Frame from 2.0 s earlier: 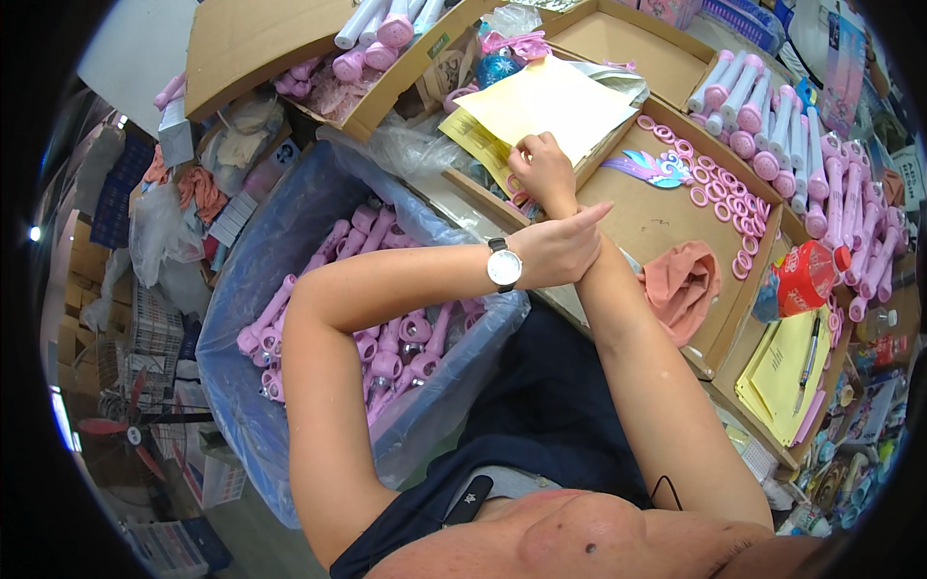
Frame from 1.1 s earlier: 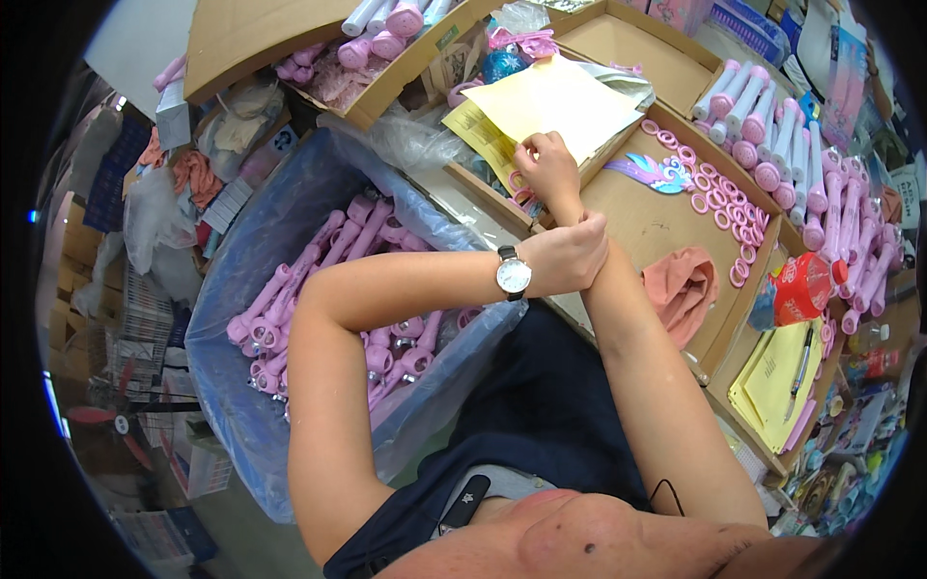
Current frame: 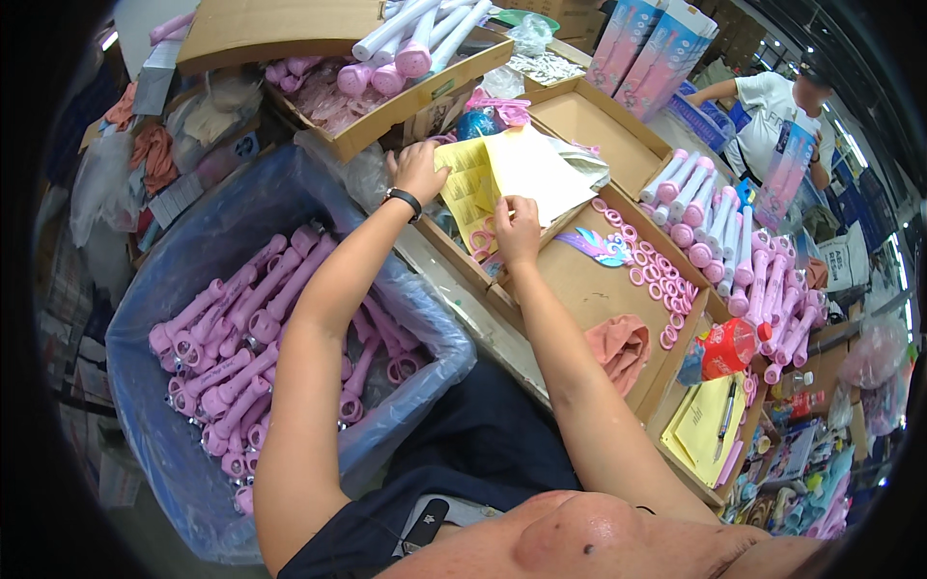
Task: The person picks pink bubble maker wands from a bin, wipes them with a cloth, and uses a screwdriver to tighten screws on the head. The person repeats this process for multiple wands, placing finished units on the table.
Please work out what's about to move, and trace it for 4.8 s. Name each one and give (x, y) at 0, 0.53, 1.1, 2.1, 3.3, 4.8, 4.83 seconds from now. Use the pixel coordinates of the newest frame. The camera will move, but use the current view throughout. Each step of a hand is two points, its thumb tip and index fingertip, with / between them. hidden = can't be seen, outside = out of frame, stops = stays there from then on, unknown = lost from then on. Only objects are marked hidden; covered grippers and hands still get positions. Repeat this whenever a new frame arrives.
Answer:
yellow sticker sheet: (468, 185) (467, 179) (478, 180) (441, 121) (486, 170) (496, 176) (496, 176)
stack of pale yellow sheets: (536, 174) (532, 172) (536, 173) (540, 177) (536, 187) (530, 199) (530, 199)
left hand: (449, 170)/(435, 149) (454, 148)/(443, 143) (470, 147)/(464, 151) (401, 57)/(406, 68) (458, 198)/(449, 164) (480, 242)/(469, 205) (479, 241)/(468, 204)
right hand: (500, 200)/(501, 204) (502, 199)/(503, 203) (501, 198)/(502, 203) (488, 195)/(499, 203) (495, 206)/(494, 193) (553, 280)/(551, 267) (569, 301)/(567, 291)

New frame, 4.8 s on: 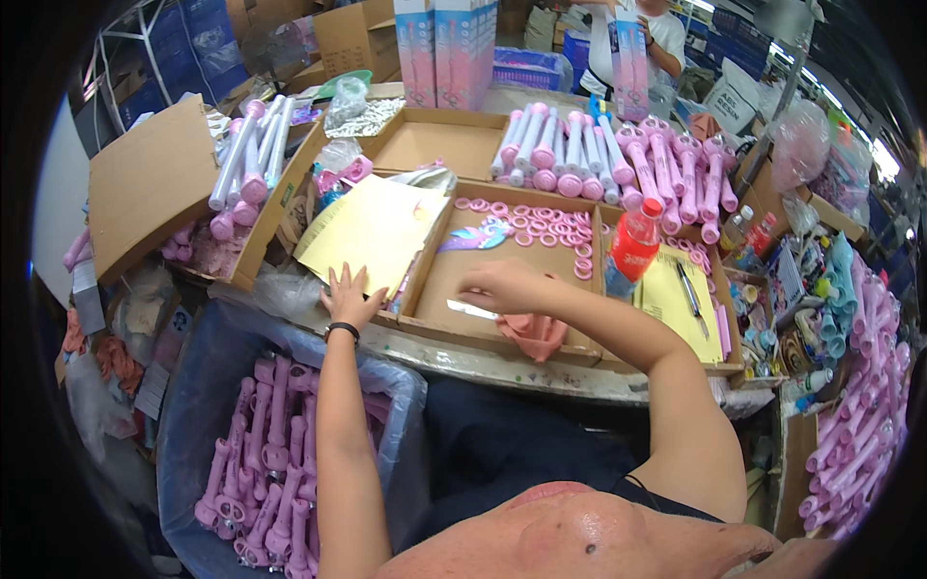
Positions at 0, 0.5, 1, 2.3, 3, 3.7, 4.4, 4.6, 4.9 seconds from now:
salmon-pink cloth: (533, 334) (535, 316) (445, 328) (448, 466) (424, 465) (443, 467) (459, 448) (488, 417) (337, 474)
plastic bottle with red label: (634, 248) (634, 248) (634, 248) (632, 245) (624, 219) (440, 329) (508, 341) (577, 294) (646, 248)
left hand: (384, 292)/(362, 269) (422, 413)/(418, 401) (416, 427)/(425, 403) (448, 452)/(422, 437) (439, 433)/(441, 439) (387, 439)/(454, 409) (499, 415)/(482, 393) (469, 392)/(474, 365) (292, 474)/(308, 446)
right hand: (465, 295)/(462, 288) (554, 287)/(540, 278) (413, 308)/(421, 311) (586, 287)/(628, 256) (602, 242)/(629, 214) (454, 358)/(428, 383) (510, 358)/(505, 336) (557, 309)/(599, 271) (620, 247)/(650, 224)

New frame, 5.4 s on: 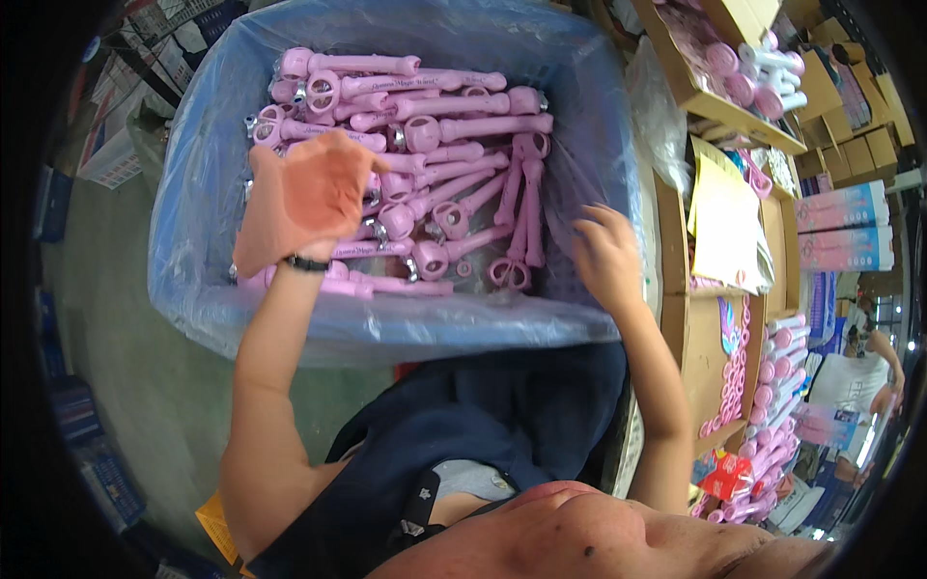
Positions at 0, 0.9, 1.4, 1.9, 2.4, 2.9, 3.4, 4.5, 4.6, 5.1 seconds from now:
salmon-pink cloth: (307, 195) (346, 179) (396, 206) (533, 346) (567, 417) (570, 436) (548, 416) (534, 439) (521, 426) (516, 426)
pink bubble wand with silver crown: (463, 130) (458, 138) (475, 258) (588, 316) (629, 365) (656, 422) (660, 419) (701, 441) stops
left hand: (296, 142)/(345, 148) (321, 139)/(380, 156) (442, 187)/(450, 177) (568, 341)/(559, 339) (605, 426)/(616, 411) (598, 454)/(571, 450) (570, 444)/(573, 431) (571, 446)/(569, 420) (564, 443)/(556, 424) (564, 437)/(546, 435)
right hand: (590, 249)/(590, 232) (523, 164)/(526, 152) (514, 330)/(506, 310) (526, 407)/(555, 386) (514, 439)/(540, 409) (635, 396)/(638, 345) (667, 367)/(674, 332) (744, 390)/(725, 337) (740, 383)/(718, 343) (737, 399)/(722, 350)

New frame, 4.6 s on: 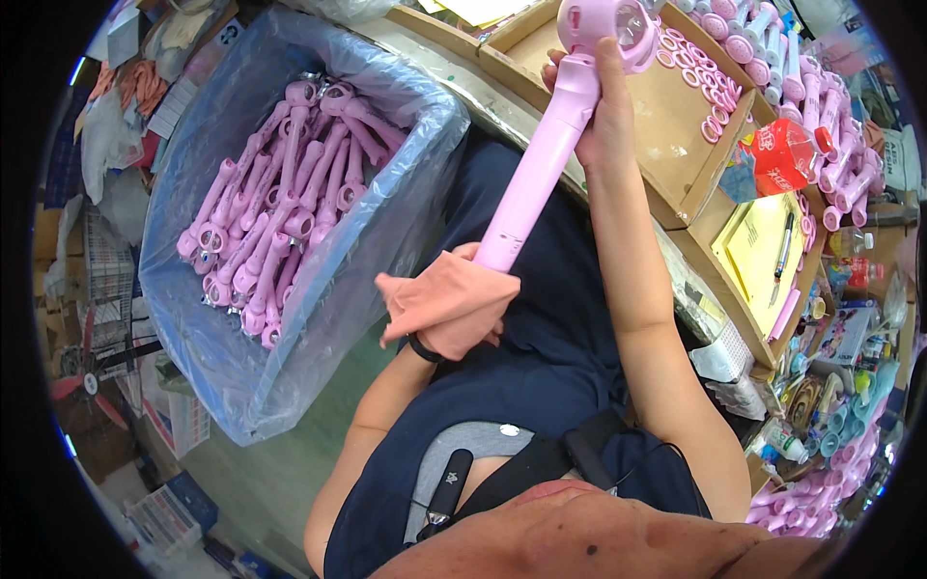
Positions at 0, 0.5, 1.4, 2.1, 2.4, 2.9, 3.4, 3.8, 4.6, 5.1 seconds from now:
salmon-pink cloth: (449, 301) (452, 304) (394, 251) (408, 252) (396, 246) (403, 265) (370, 260) (367, 258) (379, 242) (393, 245)
pink bubble wand with silver crown: (549, 149) (560, 153) (492, 227) (480, 238) (482, 254) (487, 250) (481, 278) (487, 266) (478, 263) (477, 235)
left hand: (505, 282)/(500, 270) (511, 276)/(501, 287) (399, 188)/(401, 176) (400, 198)/(409, 180) (388, 171)/(441, 157) (364, 205)/(393, 186) (416, 214)/(429, 169) (457, 207)/(405, 171) (378, 163)/(433, 151) (422, 188)/(417, 162)
right hand: (623, 46)/(565, 44) (653, 64)/(566, 43) (479, 235)/(500, 159) (499, 246)/(505, 193) (488, 275)/(503, 199) (470, 262)/(475, 208) (481, 275)/(469, 243) (503, 242)/(475, 240) (492, 240)/(464, 265) (486, 237)/(470, 248)

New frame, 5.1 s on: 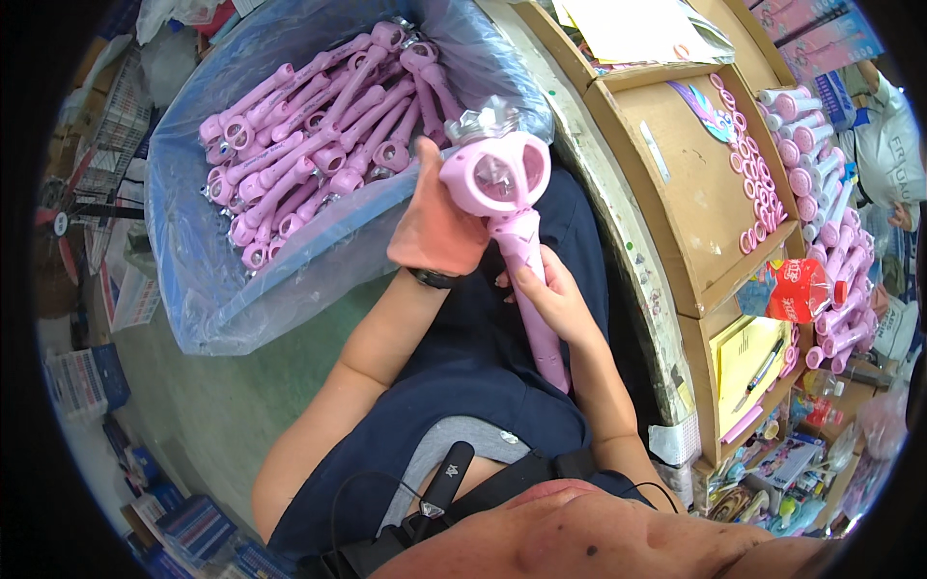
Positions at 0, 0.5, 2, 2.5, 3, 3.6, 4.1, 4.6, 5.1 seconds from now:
salmon-pink cloth: (437, 224) (447, 206) (526, 224) (529, 225) (492, 233) (497, 215) (494, 235) (490, 234) (485, 235)
pink bubble wand with silver crown: (520, 249) (503, 209) (546, 238) (554, 228) (536, 248) (541, 234) (541, 246) (535, 261) (530, 254)
small screwdriver: hidden hidden hidden (791, 414) (641, 265) (640, 250) (636, 261) (644, 258) (640, 264)
left hand: (490, 183)/(497, 156) (507, 164)/(525, 170) (554, 259)/(546, 169) (542, 242)/(583, 200) (506, 154)/(573, 187) (527, 155)/(570, 172) (543, 188)/(595, 238) (568, 204)/(582, 275) (537, 182)/(558, 246)
right hand: (527, 255)/(502, 257) (562, 222)/(577, 193) (748, 396)/(749, 399) (774, 411)/(777, 415) (655, 293)/(674, 282) (649, 273)/(666, 259) (649, 284)/(660, 267) (665, 259)/(656, 265) (640, 270)/(650, 262)

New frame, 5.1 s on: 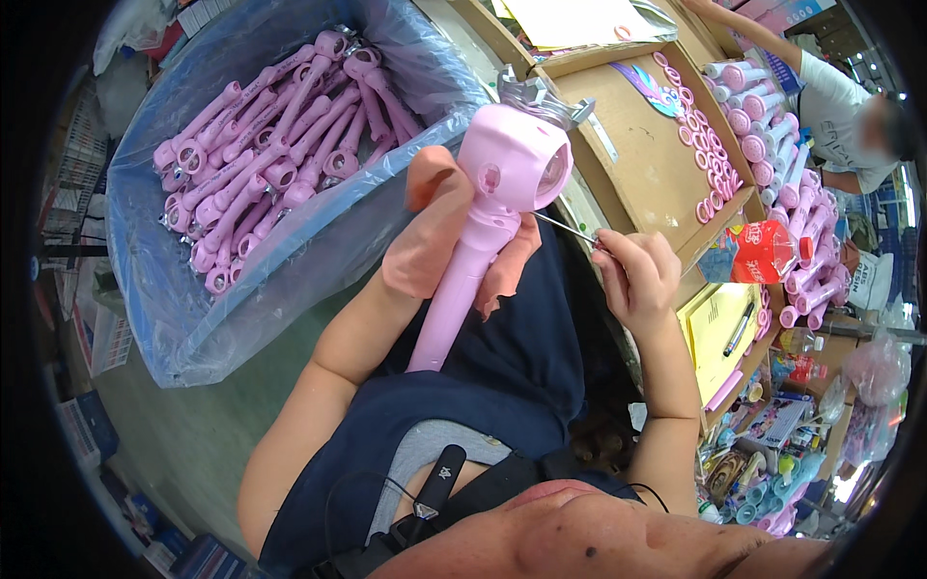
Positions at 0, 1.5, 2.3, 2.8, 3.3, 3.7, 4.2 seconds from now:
salmon-pink cloth: (432, 229) (436, 230) (491, 201) (492, 213) (484, 215) (469, 209) (472, 209)
pink bubble wand with silver crown: (478, 243) (481, 241) (526, 229) (523, 243) (516, 240) (503, 232) (508, 232)
small screwdriver: (592, 242) (590, 228) (619, 230) (610, 169) (605, 153) (602, 229) (598, 211)
left hand: (478, 170)/(506, 232) (492, 191)/(505, 185) (577, 220)/(573, 203) (546, 186)/(561, 222) (533, 181)/(553, 232) (502, 156)/(537, 219) (512, 160)/(546, 207)
right hand: (594, 248)/(603, 238) (600, 231)/(599, 222) (629, 242)/(628, 224) (571, 186)/(611, 147) (589, 179)/(595, 160) (608, 241)/(611, 230) (604, 219)/(605, 209)

